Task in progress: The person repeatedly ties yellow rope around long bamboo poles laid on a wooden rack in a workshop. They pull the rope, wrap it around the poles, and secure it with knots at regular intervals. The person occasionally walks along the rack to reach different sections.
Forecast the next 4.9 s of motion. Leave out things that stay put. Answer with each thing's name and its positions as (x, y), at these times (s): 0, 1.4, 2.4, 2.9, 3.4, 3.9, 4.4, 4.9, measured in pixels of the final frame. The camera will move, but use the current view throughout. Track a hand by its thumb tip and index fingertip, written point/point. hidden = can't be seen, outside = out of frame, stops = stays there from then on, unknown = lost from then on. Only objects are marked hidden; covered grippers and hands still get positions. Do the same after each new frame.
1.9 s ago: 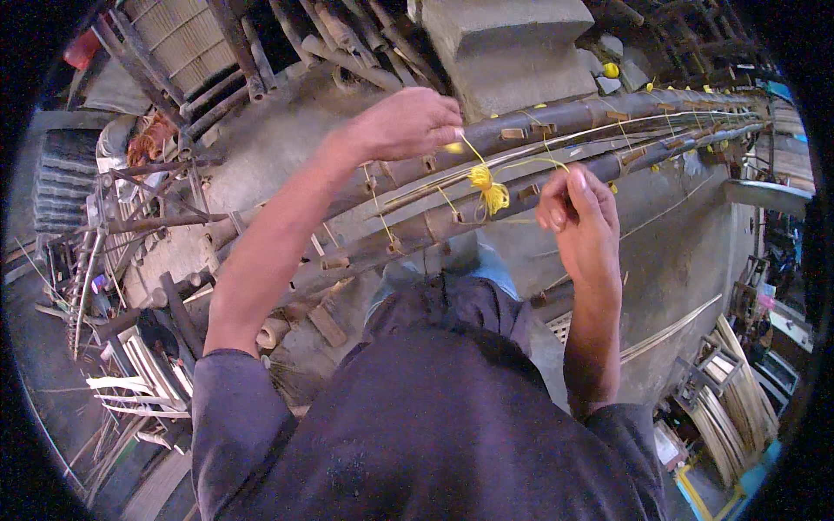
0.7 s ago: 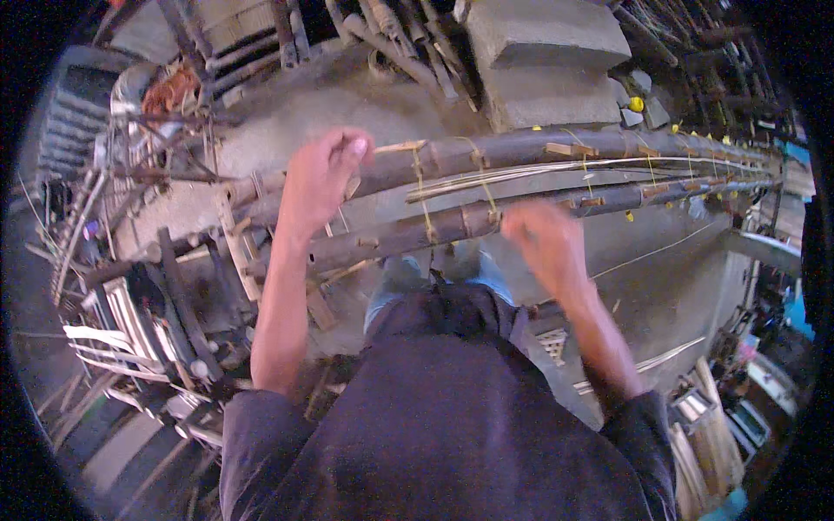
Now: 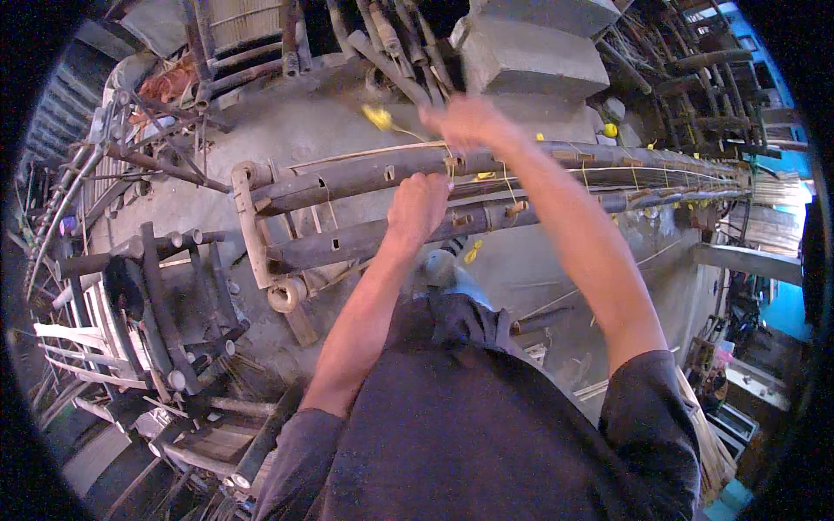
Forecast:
long thin bamboo strip: (682, 215) (682, 215) (595, 275) (744, 280) (729, 197) (652, 138) stops
left hand: (447, 187)/(437, 189) (484, 88)/(473, 79) (645, 244)/(641, 230) (613, 281)/(605, 276) (551, 186)/(540, 179) (480, 117)/(452, 101) (701, 276)/(699, 274) (708, 243)/(707, 243)
right hand: (423, 105)/(444, 122) (570, 303)/(571, 297) (522, 303)/(517, 304) (655, 263)/(653, 263) (529, 309)/(528, 310) (523, 321)/(520, 321) (611, 275)/(608, 277) (625, 308)/(622, 313)

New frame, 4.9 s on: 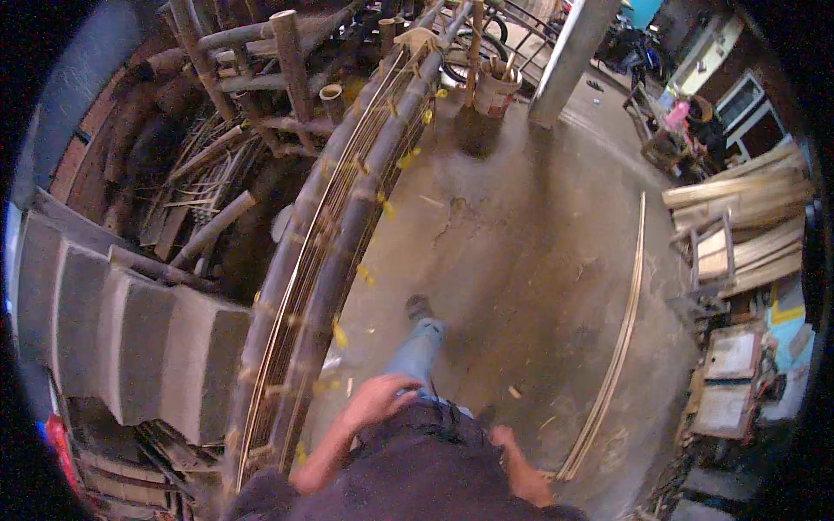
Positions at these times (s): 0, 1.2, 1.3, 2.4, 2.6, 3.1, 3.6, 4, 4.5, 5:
long thin bamboo strip: (306, 247) (332, 221) (332, 220) (351, 170) (350, 164) (363, 181) (361, 166) (367, 152) (354, 150) (382, 73)
yellow twine bundle: hidden hidden hidden hidden hidden hidden (397, 10) (373, 22) (424, 63) (419, 9)
left hand: (415, 395)/(419, 383) (456, 10)/outside (448, 19)/(416, 9) (383, 89)/(382, 107) (383, 95)/(383, 114) (396, 90)/(392, 93) (399, 86)/(394, 87) (405, 84)/(402, 90) (351, 84)/(357, 90) (418, 53)/(414, 59)
right hand: (486, 433)/(490, 436) (424, 23)/(420, 27) (425, 23)/(420, 27) (401, 16)/(403, 30) (408, 12)/(407, 27) (476, 123)/(470, 127) (392, 37)/(381, 41) (369, 63)/(375, 69) (442, 107)/(445, 113) (449, 50)/(447, 53)

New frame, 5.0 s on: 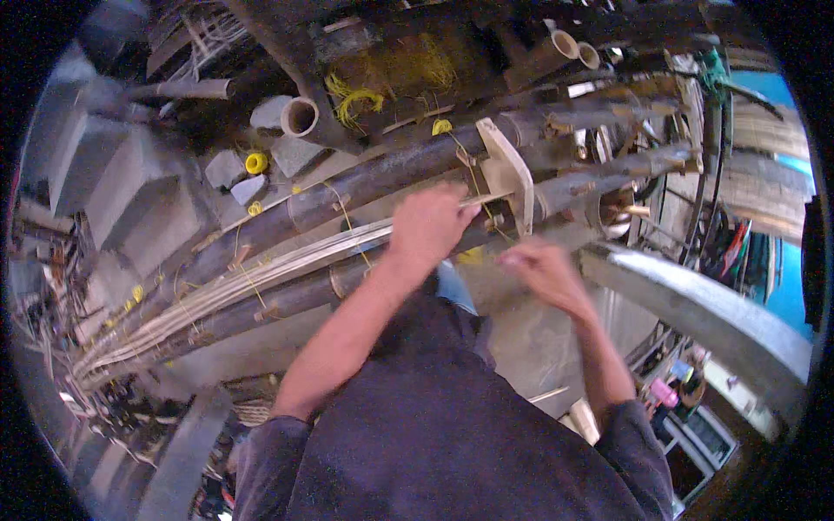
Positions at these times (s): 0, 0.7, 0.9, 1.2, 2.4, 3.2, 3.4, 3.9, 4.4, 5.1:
long thin bamboo strip: (306, 250) (328, 255) (315, 258) (315, 258) (209, 298) (212, 292) (212, 292) (208, 288) (244, 273) (244, 273)
yellow twine bundle: (313, 146) (346, 159) (346, 159) hidden hidden hidden hidden hidden hidden hidden
yellow twine bundle: hidden (507, 296) (475, 256) (466, 260) (414, 282) hidden hidden hidden hidden hidden
yellow twine bundle: (442, 128) (377, 59) (352, 36) (343, 88) hidden hidden hidden hidden hidden hidden
yellow twine bundle: hidden hidden hidden hidden (305, 350) (329, 302) stops
yellow twine bundle: hidden hidden hidden hidden hidden hidden (221, 348) (203, 348) (184, 348) (220, 339)
yellow twine bundle: hidden hidden hidden hidden hidden hidden hidden (176, 258) (182, 215) hidden
left hand: (465, 202)/(454, 196) (472, 203)/(460, 197) (461, 102)/(464, 110) (404, 96)/(397, 114) (254, 278)/(258, 274) (143, 248)/(151, 239) (171, 295)/(176, 284) (206, 309)/(207, 305) (178, 222)/(187, 230) (123, 302)/(129, 294)
right hand: (504, 256)/(499, 249) (470, 273)/(461, 266) (449, 286)/(440, 278) (457, 311)/(437, 289) (274, 350)/(286, 345) (293, 369)/(297, 368) (225, 357)/(232, 349) (171, 256)/(185, 256) (241, 335)/(234, 321) (236, 375)/(224, 350)

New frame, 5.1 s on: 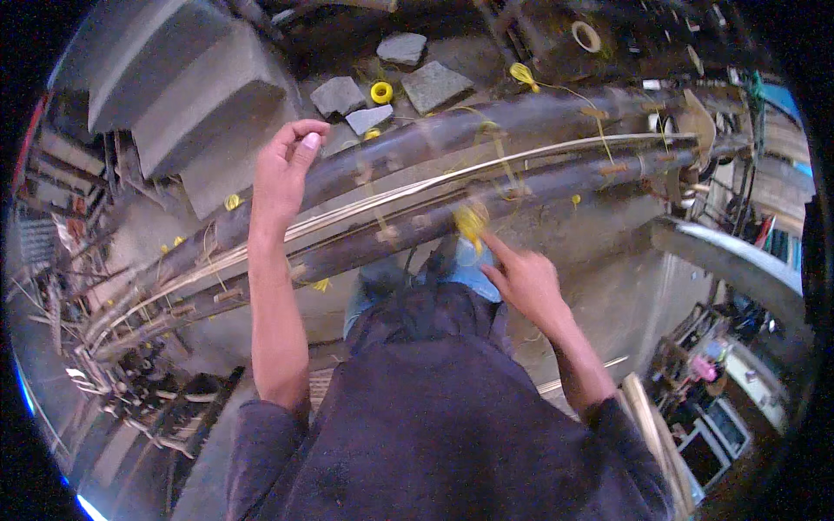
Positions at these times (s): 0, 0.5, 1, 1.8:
long thin bamboo strip: (332, 215) (286, 231) (280, 238) (260, 242)
yellow twine bundle: hidden (495, 294) (361, 187) (407, 260)
left hand: (318, 134)/(326, 129) (371, 210)/(370, 197) (373, 202)/(368, 198) (250, 154)/(257, 153)
right hand: (484, 277)/(481, 238) (377, 236)/(380, 230) (345, 189)/(360, 195) (315, 296)/(318, 282)

